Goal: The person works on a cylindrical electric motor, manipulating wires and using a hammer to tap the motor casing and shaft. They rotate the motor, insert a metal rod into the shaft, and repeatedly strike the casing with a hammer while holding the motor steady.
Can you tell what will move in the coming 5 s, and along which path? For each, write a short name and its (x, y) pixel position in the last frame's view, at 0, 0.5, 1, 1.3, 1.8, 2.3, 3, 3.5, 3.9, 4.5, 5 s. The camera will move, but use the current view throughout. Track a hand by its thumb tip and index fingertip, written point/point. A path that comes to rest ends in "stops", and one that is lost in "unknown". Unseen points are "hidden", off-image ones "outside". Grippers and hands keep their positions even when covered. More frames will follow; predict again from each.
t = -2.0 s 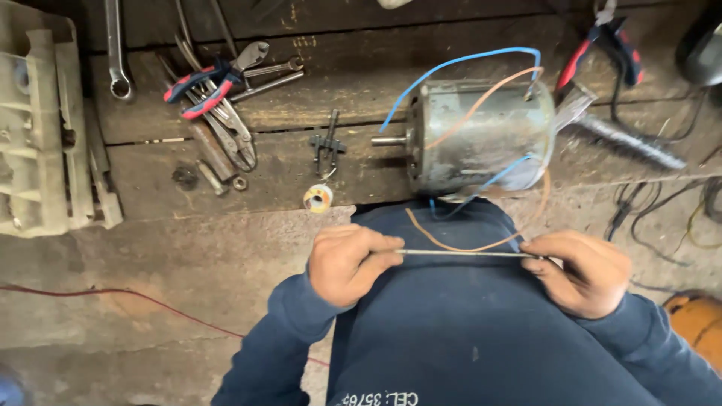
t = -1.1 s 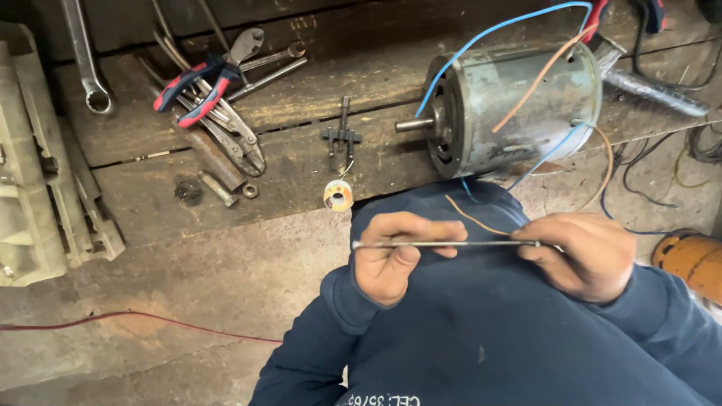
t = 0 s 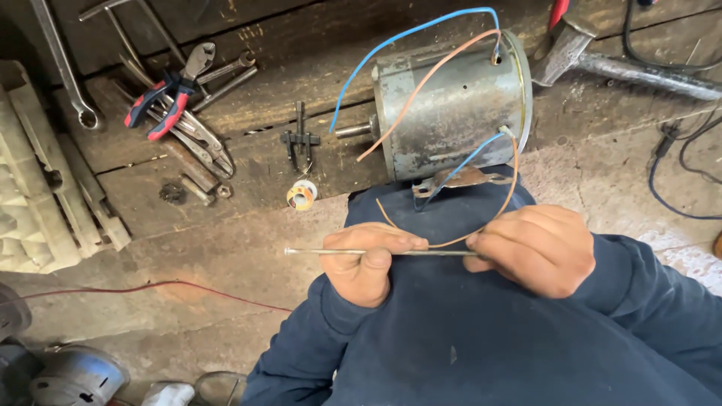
long thin metal rod: (384, 251) (336, 205) (330, 182) (331, 174) (336, 181) (341, 178) (375, 176) hidden hidden hidden hidden
small metal nut: hidden hidden (604, 119) (578, 123) (555, 129) (549, 131) (548, 132) (546, 134) (552, 137) (564, 125) (581, 119)
left hand: (381, 250)/(408, 243) (306, 205)/(329, 202) (323, 180)/(346, 175) (320, 171)/(342, 167) (345, 175)/(363, 171) (326, 185)/(328, 159) (375, 178)/(377, 170) (389, 210)/(376, 176) (370, 187)/(364, 173) (353, 187)/(347, 189) (344, 192)/(339, 197)
right hand: (466, 258)/(473, 239) (521, 226)/(532, 211) (588, 121)/(601, 110) (564, 121)/(577, 115) (544, 128)/(554, 122) (539, 131)/(548, 125) (538, 133)/(547, 127) (537, 136)/(545, 130) (546, 137)/(550, 129) (561, 127)/(562, 121) (580, 123)/(578, 116)

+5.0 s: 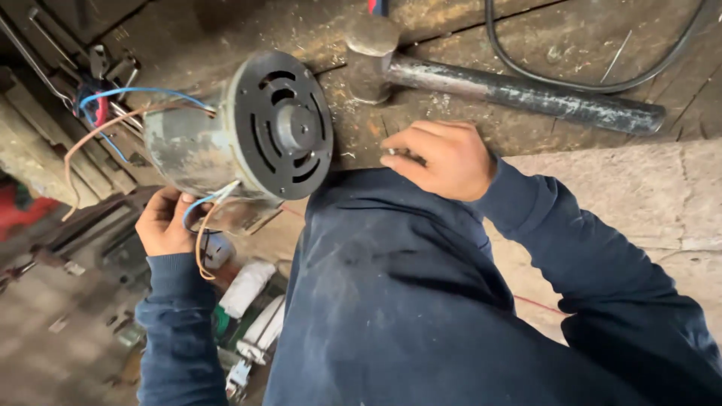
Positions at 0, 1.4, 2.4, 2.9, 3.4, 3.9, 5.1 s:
small metal nut: (391, 151) (423, 141) hidden hidden hidden hidden hidden
left hand: (192, 194)/(192, 196) (170, 194)/(176, 199) (184, 196)/(192, 200) (202, 200)/(198, 196) (209, 194)/(206, 195) (201, 190)/(197, 184) (211, 206)/(248, 189)
right hand: (387, 157)/(389, 147) (409, 149)/(406, 144) (324, 193)/(332, 183) (295, 199)/(316, 189) (303, 199)/(321, 188) (379, 151)/(398, 136) (301, 211)/(298, 164)

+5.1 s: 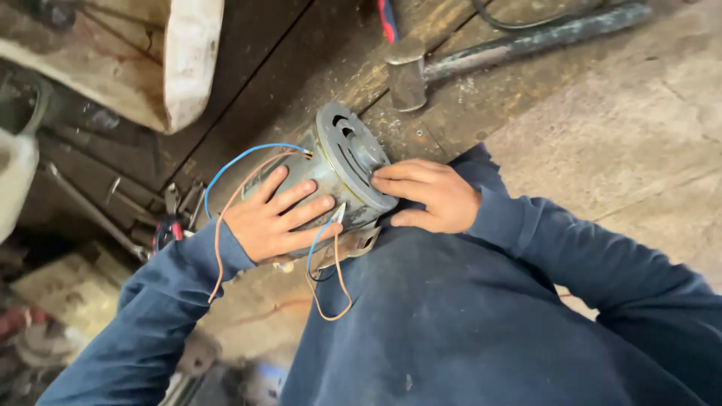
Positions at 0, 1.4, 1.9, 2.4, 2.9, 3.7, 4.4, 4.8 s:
gray cylindrical electric motor with wires: (316, 180) (337, 230) (334, 230) (331, 221) (334, 203) (338, 198) (339, 192) (342, 198)
steel club hammer with dark handle: (496, 51) (496, 51) (460, 60) (472, 148) (463, 103) (448, 134) (492, 171) (455, 94)
left hand: (309, 259)/(338, 227) (328, 276)/(334, 224) (322, 203)/(329, 171) (319, 200)/(298, 163) (300, 192)/(301, 163) (300, 191)/(301, 167) (306, 179)/(317, 162) (311, 207)/(315, 171)
right hand: (395, 218)/(375, 181) (410, 168)/(397, 146) (456, 74)/(474, 50) (450, 167)/(469, 136) (442, 140)/(458, 102) (449, 161)/(456, 124) (488, 191)/(497, 159) (455, 113)/(467, 89)

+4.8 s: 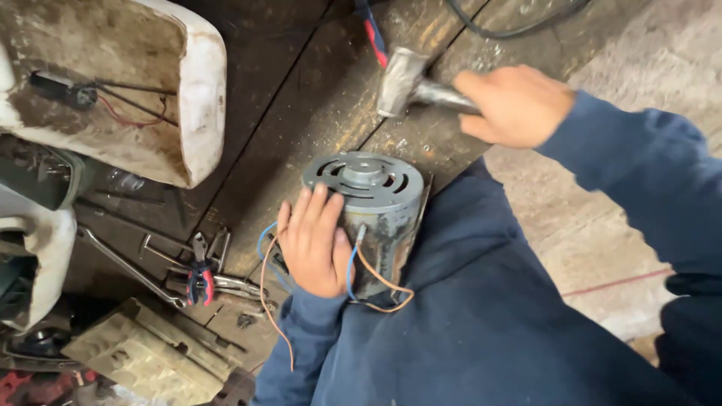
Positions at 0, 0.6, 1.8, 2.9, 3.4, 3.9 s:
gray cylindrical electric motor with wires: (370, 223) (366, 221) (357, 225) (354, 227) (354, 226) (358, 266)
small metal nut: (426, 148) hidden (391, 194) hidden hidden hidden
steel club hammer with dark handle: (465, 101) (472, 69) stops
left hand: (342, 237)/(341, 201) (374, 295)/(376, 274) (352, 284)/(371, 275) (359, 290)/(370, 279) (369, 305)/(373, 280) (389, 247)/(389, 202)
right hand: (469, 120)/(477, 95) (441, 149)/(437, 144) (395, 200)/(388, 194) (392, 199)/(391, 187) (391, 193)/(394, 188) (454, 115)/(455, 85)

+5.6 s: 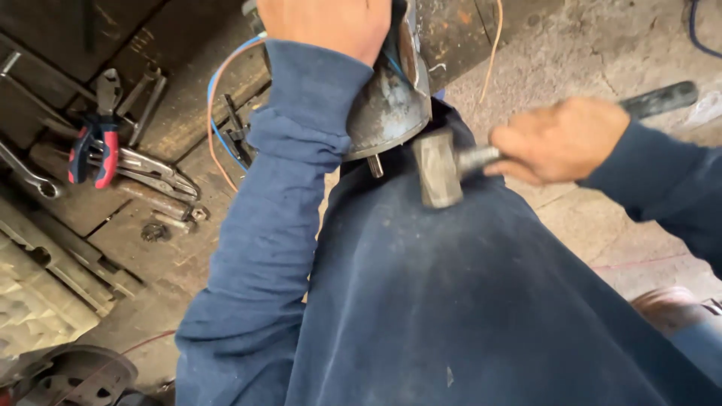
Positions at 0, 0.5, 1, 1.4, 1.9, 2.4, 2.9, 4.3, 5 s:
gray cylindrical electric motor with wires: (372, 77) (383, 73) (387, 63) (391, 59) (389, 56) (369, 60) (345, 44) (339, 53) (335, 56)
steel club hammer with dark handle: (530, 144) (554, 147) (525, 183) (529, 167) (519, 148) (569, 134) outside outside outside
left hand: outside (333, 44)/(317, 58) (329, 80)/(316, 92) (328, 85)/(315, 98) outside/(357, 5) outside (377, 71)/(339, 17) (405, 131)/(380, 89) (406, 132)/(380, 92)
right hand: (489, 173)/(512, 146) (514, 176)/(537, 153) (478, 219)/(503, 183) (476, 208)/(498, 179) (474, 181)/(511, 143) (555, 166)/(562, 149) outside outside outside

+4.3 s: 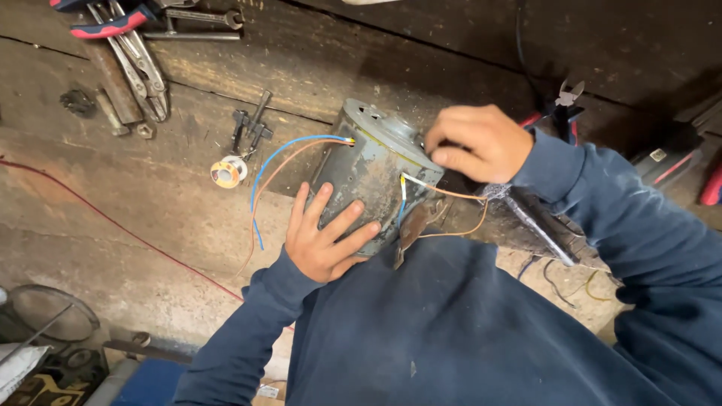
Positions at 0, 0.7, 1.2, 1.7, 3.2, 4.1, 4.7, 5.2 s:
gray cylindrical electric motor with wires: (376, 180) (372, 179) (375, 184) (385, 181) (377, 184) (402, 175) (406, 173) (374, 178)
steel club hammer with dark handle: (521, 212) (521, 212) (521, 212) (525, 213) (510, 137) (557, 158) (525, 176) (520, 133)
left hand: (369, 257)/(379, 226) (369, 257)/(377, 226) (366, 260)/(380, 229) (366, 188)/(372, 133) (346, 124)/(367, 130) (403, 144)/(405, 141) (406, 142)/(405, 144) (355, 257)/(364, 226)
right hand: (433, 155)/(429, 152) (431, 158)/(446, 154) (429, 157)/(436, 164) (508, 188)/(528, 174) (486, 153)/(509, 127) (530, 158)/(552, 129) (497, 183)/(504, 149) (447, 157)/(436, 150)

